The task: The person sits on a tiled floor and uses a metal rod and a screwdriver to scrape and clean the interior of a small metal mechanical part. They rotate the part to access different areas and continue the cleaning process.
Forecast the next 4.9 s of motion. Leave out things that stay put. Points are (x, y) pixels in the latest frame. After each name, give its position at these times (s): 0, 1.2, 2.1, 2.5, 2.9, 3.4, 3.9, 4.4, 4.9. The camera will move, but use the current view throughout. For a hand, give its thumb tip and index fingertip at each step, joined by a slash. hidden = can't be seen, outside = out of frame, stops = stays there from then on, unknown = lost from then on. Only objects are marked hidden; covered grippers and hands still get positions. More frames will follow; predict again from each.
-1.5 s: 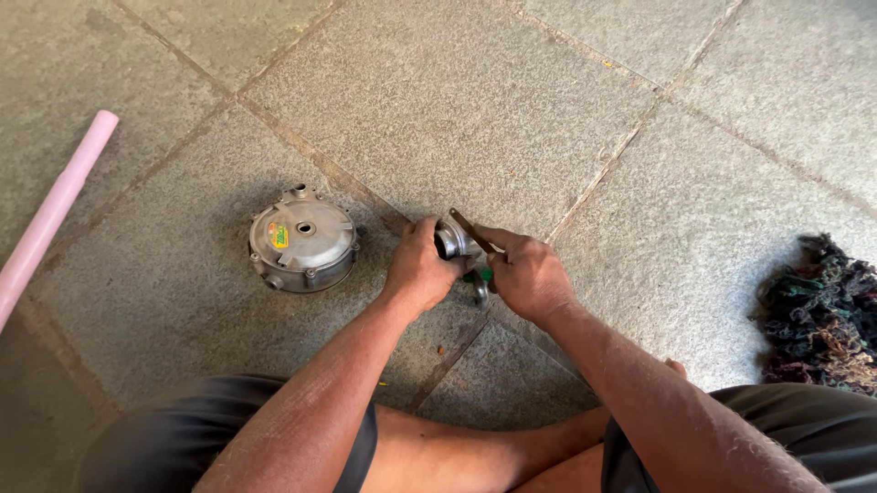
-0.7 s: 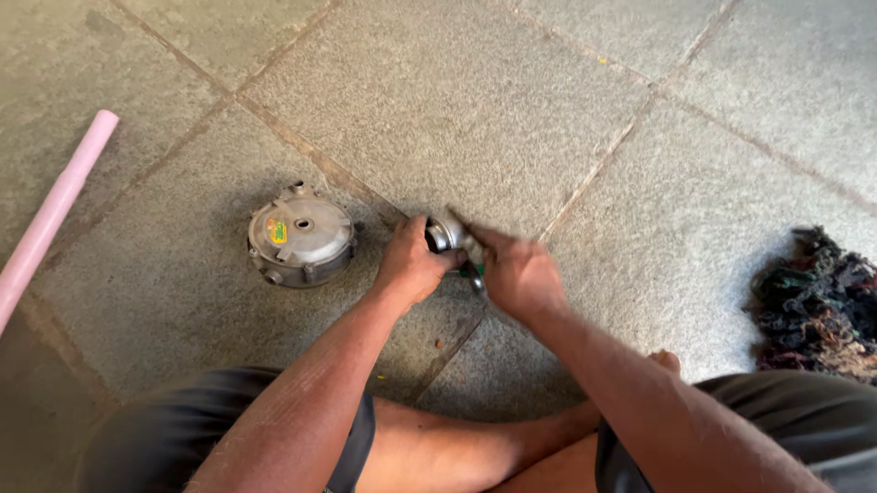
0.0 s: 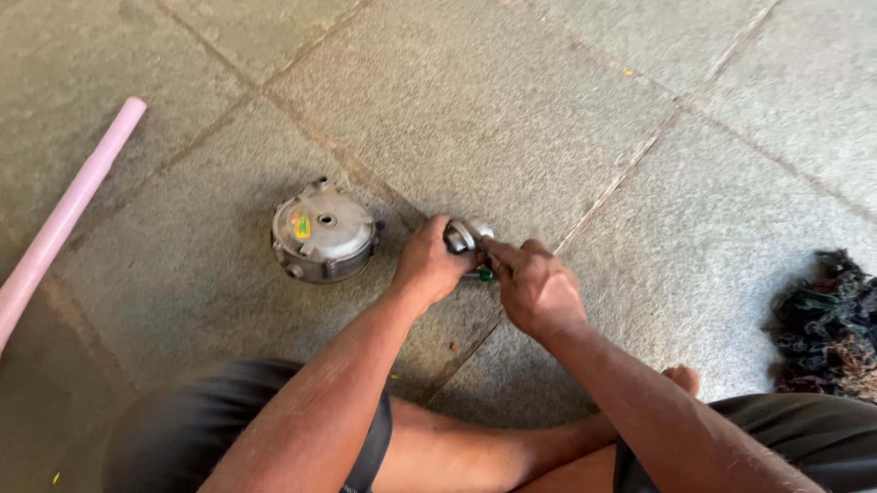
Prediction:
thin rusty hacksaw blade: (478, 240) (502, 233) (505, 242) (494, 253) (504, 247) (503, 244) (498, 234) (491, 243) (553, 273)
right hand: (500, 257)/(487, 241) (518, 248)/(507, 236) (516, 250)/(508, 233) (497, 257)/(493, 248) (507, 252)/(505, 247) (514, 250)/(508, 253) (512, 240)/(497, 228) (513, 253)/(496, 244) (515, 245)/(507, 240)

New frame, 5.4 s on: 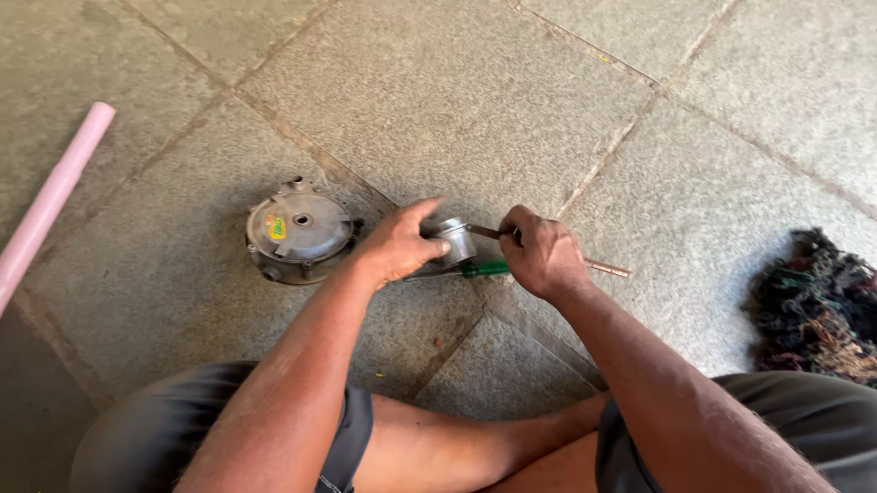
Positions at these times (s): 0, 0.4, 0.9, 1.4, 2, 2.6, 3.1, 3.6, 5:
small cylindrical metal part with curved pipe: (452, 242) (451, 245) (453, 238) (458, 239) (456, 243) (462, 245) (468, 248) stops
thin rusty hacksaw blade: (548, 252) (551, 251) (546, 257) (538, 256) (545, 255) (547, 259) (575, 256) (565, 256) (568, 265)
left hand: (452, 249)/(443, 194) (438, 269)/(434, 230) (449, 269)/(429, 199) (451, 259)/(439, 235) (452, 273)/(450, 241) (446, 265)/(444, 249) (454, 260)/(445, 252) (439, 249)/(445, 241) (444, 249)/(447, 246)
right hand: (507, 234)/(509, 234) (502, 239)/(512, 240) (497, 239)/(508, 241) (477, 238)/(487, 244) (480, 240)/(490, 243) (483, 240)/(485, 241) (499, 245)/(505, 253) (487, 235)/(499, 243) (487, 244)/(499, 249)

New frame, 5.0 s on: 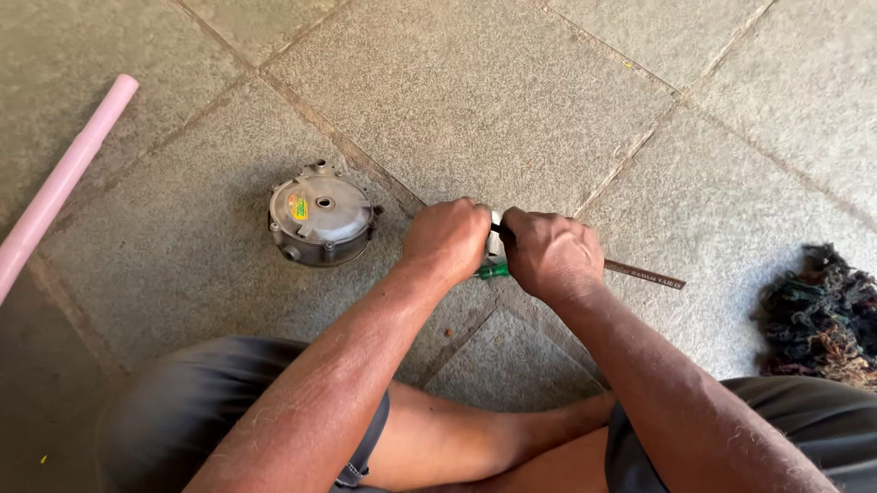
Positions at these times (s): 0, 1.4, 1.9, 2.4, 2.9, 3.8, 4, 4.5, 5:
small cylindrical metal part with curved pipe: (493, 237) (471, 220) (472, 212) (475, 229) (475, 229) (478, 237) (481, 237) (475, 242) (468, 239)
thin rusty hacksaw blade: (589, 259) (590, 270) (588, 268) (588, 263) (586, 259) (585, 259) (579, 268) (578, 268) (619, 272)
left hand: (467, 238)/(469, 235) (457, 197)/(469, 203) (469, 211)/(453, 203) (488, 209)/(475, 198) (488, 206)/(474, 209) (483, 226)/(491, 211) (486, 231)/(491, 215) (480, 227)/(484, 209) (469, 226)/(469, 207)
right hand: (510, 234)/(521, 241) (518, 236)/(522, 235) (517, 232)/(519, 229) (532, 229)/(526, 220) (525, 224)/(526, 224) (514, 228)/(512, 220) (503, 231)/(507, 236) (502, 252)/(497, 241) (560, 247)/(548, 237)

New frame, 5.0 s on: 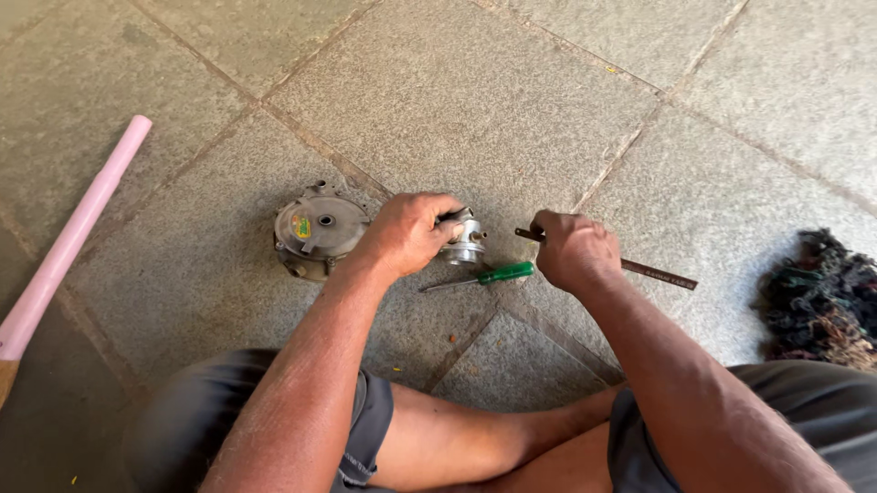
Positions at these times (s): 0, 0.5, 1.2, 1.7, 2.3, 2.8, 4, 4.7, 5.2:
small cylindrical metal part with curved pipe: (462, 238) (459, 264) (463, 267) (451, 261) (452, 262) (451, 256) stops
thin rusty hacksaw blade: (606, 259) (604, 284) stops
green-handled screwdriver: (480, 278) (483, 286) (517, 273) (530, 259) (538, 256) (526, 260) (520, 260) (540, 250) (538, 250)
left hand: (461, 226)/(461, 209) (440, 257)/(455, 237) (451, 271)/(443, 256) (429, 261)/(430, 242) (434, 258)/(430, 256) (430, 257)/(420, 255) (427, 249)/(415, 251) (425, 244)/(408, 246) (427, 247)/(408, 246)
right hand: (553, 242)/(541, 234) (517, 305)/(514, 278) (518, 281)/(534, 264) (515, 263)/(520, 255) (545, 249)/(545, 248) (510, 259)/(508, 249) (516, 260)/(512, 253) (529, 244)/(526, 237) (515, 251)/(510, 244)

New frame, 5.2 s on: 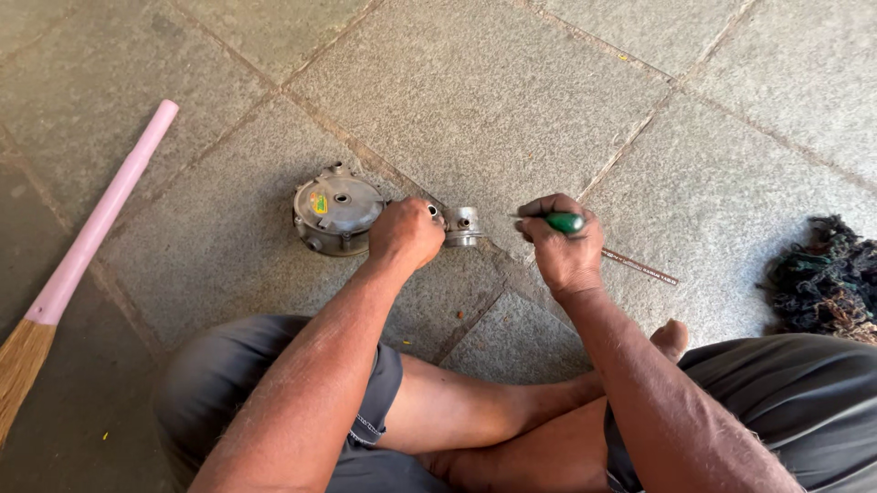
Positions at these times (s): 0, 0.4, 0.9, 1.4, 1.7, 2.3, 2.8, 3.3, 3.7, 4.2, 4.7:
small cylindrical metal part with curved pipe: (460, 226) (468, 227) (478, 220) (480, 221) (479, 220) (485, 222) stops
thin rusty hacksaw blade: (608, 255) (608, 255) (600, 241) (557, 228) (623, 182) (600, 192) (593, 170) (601, 185) (590, 192) (591, 197) (583, 201)
green-handled screwdriver: (547, 219) (510, 277) stops
left hand: (441, 219)/(423, 219) (446, 227)/(436, 226) (458, 217)/(444, 220) (460, 220)/(449, 222) (458, 218)/(448, 218) (465, 221)/(455, 222) stops
right hand: (524, 220)/(520, 214) (516, 283)/(502, 274) (575, 242)/(583, 237) (563, 241)/(565, 230) (592, 192)/(610, 179) (570, 198)/(585, 187) (557, 182)/(559, 176) (559, 190)/(571, 178) (549, 205)/(555, 192) (547, 209)/(550, 197) (547, 211)/(548, 200)

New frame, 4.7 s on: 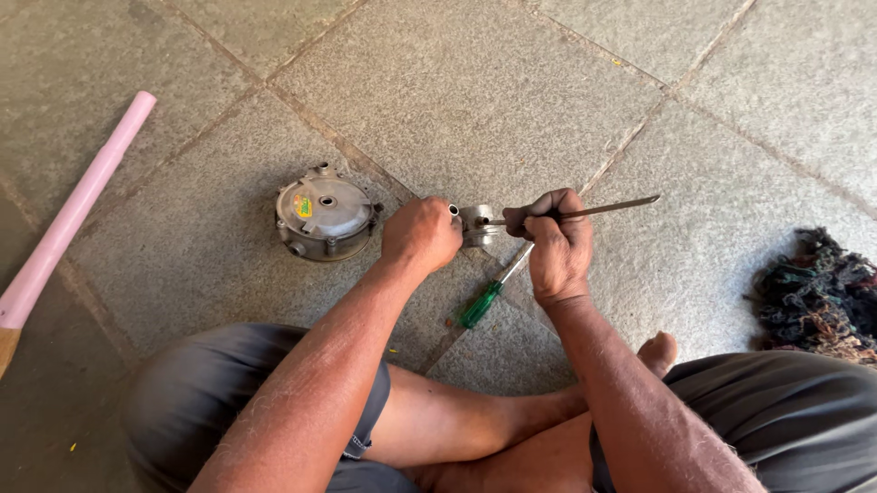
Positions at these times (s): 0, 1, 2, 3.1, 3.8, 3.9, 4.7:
small cylindrical metal part with curved pipe: (476, 226) (477, 227) (486, 227) (457, 247) (461, 231) (453, 228) (460, 222)
thin rusty hacksaw blade: (573, 214) (593, 207) (535, 221) (607, 204) (671, 162) (641, 180) (536, 250)
left hand: (454, 222)/(441, 226) (459, 224)/(447, 228) (467, 236)/(456, 225) (450, 279)/(460, 213) (463, 267)/(459, 207) (461, 260)/(454, 208) (466, 247)/(456, 221)
right hand: (536, 222)/(537, 211) (555, 216)/(562, 198) (511, 220)/(504, 212) (567, 216)/(578, 204) (615, 187)/(622, 178) (591, 189)/(595, 187) (495, 239)/(492, 228)

